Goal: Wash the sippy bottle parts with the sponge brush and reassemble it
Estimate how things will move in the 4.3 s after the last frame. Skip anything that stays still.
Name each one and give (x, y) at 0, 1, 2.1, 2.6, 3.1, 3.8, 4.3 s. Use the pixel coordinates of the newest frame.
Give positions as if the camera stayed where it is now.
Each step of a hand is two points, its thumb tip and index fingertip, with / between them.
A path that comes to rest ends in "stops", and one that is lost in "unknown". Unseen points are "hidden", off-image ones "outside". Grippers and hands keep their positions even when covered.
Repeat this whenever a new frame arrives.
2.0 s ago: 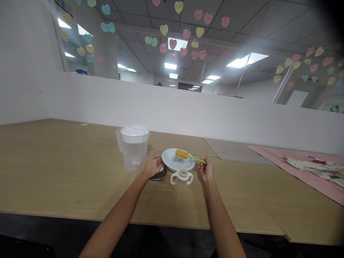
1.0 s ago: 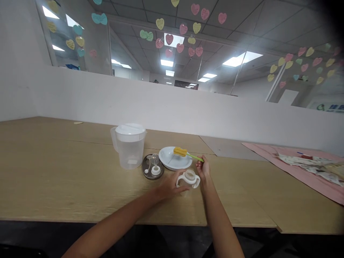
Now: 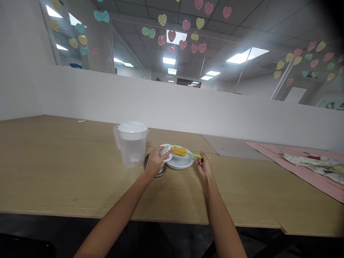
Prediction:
yellow sponge brush with green handle: (188, 153) (196, 157) hidden (190, 156) stops
clear sippy bottle with white handles: (162, 155) (171, 163) (180, 177) stops
thin wire straw brush: hidden hidden (175, 156) (175, 157) (182, 151) (185, 151) (181, 153)
clear nipple with weighted straw: (150, 161) (150, 161) hidden hidden (153, 153) (177, 157) (175, 157)
left hand: (164, 157)/(171, 150) (173, 163)/(165, 150) (154, 158)/(154, 155) (153, 161)/(154, 161) (151, 156)/(153, 154) (177, 159)/(180, 159) (174, 157)/(177, 158)
right hand: (201, 151)/(200, 156) (198, 158)/(196, 158) (182, 155)/(178, 153) (178, 158)/(178, 158) (191, 147)/(193, 146) (191, 148)/(192, 146) (187, 149)/(187, 147)

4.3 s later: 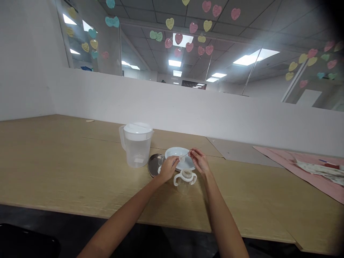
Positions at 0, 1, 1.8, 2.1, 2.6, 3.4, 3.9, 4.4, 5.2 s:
thin wire straw brush: (186, 155) (183, 154) (181, 154) (181, 155) (181, 155) (185, 155) (194, 150) (187, 154) (180, 159)
left hand: (179, 159)/(182, 160) (178, 158)/(180, 157) (181, 160)/(184, 159) (181, 159)/(183, 160) (182, 160)/(184, 162) (182, 159)/(184, 162) (181, 161)/(183, 163) (178, 159)/(178, 160) (169, 155)/(172, 156)
right hand: (193, 152)/(192, 150) (189, 150)/(185, 154) (190, 155)/(183, 150) (191, 155)/(184, 158) (185, 157)/(181, 148) (189, 149)/(190, 151) (209, 140)/(209, 143) unknown

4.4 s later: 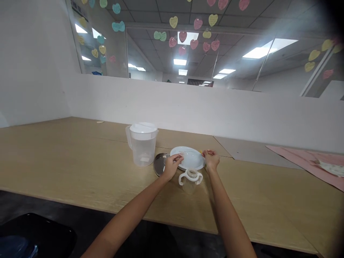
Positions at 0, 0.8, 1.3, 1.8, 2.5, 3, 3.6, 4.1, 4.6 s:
thin wire straw brush: (192, 153) (185, 158) (184, 158) (184, 158) hidden hidden hidden hidden hidden
clear nipple with weighted straw: (181, 157) (187, 157) (191, 163) (194, 153) (198, 158) (189, 158) (188, 158) (187, 157) (191, 157)
white screw collar ring: hidden hidden (166, 163) (170, 159) (176, 153) (182, 156) (184, 158) (183, 154) (186, 156)
left hand: (183, 158)/(183, 159) (173, 154)/(177, 156) (169, 163)/(171, 160) unknown

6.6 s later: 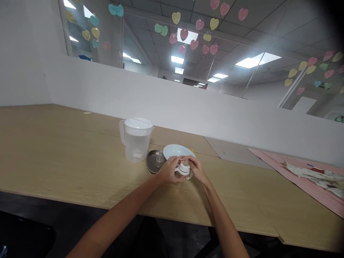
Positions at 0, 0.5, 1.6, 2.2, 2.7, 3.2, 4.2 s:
right hand: (187, 160)/(182, 160) (188, 163)/(183, 166) (185, 164)/(187, 156) (186, 167)/(184, 160) (184, 169)/(182, 161) (187, 170)/(184, 159) (181, 167)/(183, 163)

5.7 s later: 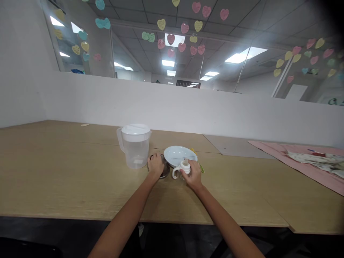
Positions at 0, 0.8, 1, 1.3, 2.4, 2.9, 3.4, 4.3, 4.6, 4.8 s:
clear dome bottle cap: (160, 158) (185, 163) (186, 164) (185, 163) (190, 162) (198, 155) (193, 161) hidden hidden hidden
left hand: (161, 160)/(159, 153) (184, 166)/(186, 157) (184, 167)/(186, 158) (185, 168)/(186, 158) (190, 173)/(186, 159) (191, 173)/(186, 160) (191, 173)/(186, 161) (189, 174)/(183, 157) (188, 174)/(183, 157) (188, 173)/(182, 161)
right hand: (181, 170)/(184, 161) (182, 169)/(189, 155) (182, 169)/(188, 156) (182, 169)/(189, 156) (189, 165)/(193, 156) (196, 159)/(203, 150) (194, 164)/(191, 157) (186, 167)/(184, 160) (190, 164)/(188, 155) (191, 164)/(188, 156)

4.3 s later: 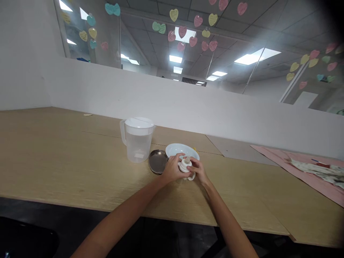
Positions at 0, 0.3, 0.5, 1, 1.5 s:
clear nipple with weighted straw: (187, 161) (186, 160) (187, 160) (194, 154) (196, 147)
white screw collar ring: (185, 165) (185, 165) (185, 165) (193, 153) (199, 144)
right hand: (188, 165)/(186, 159) (192, 163)/(191, 154) (193, 163)/(191, 155) (194, 155)/(192, 153) (204, 143)/(197, 144)

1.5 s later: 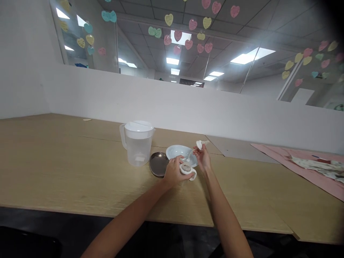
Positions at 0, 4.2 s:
left hand: (193, 175)/(184, 158) (198, 139)/(196, 139)
right hand: (203, 144)/(198, 145) (190, 152)/(191, 149)

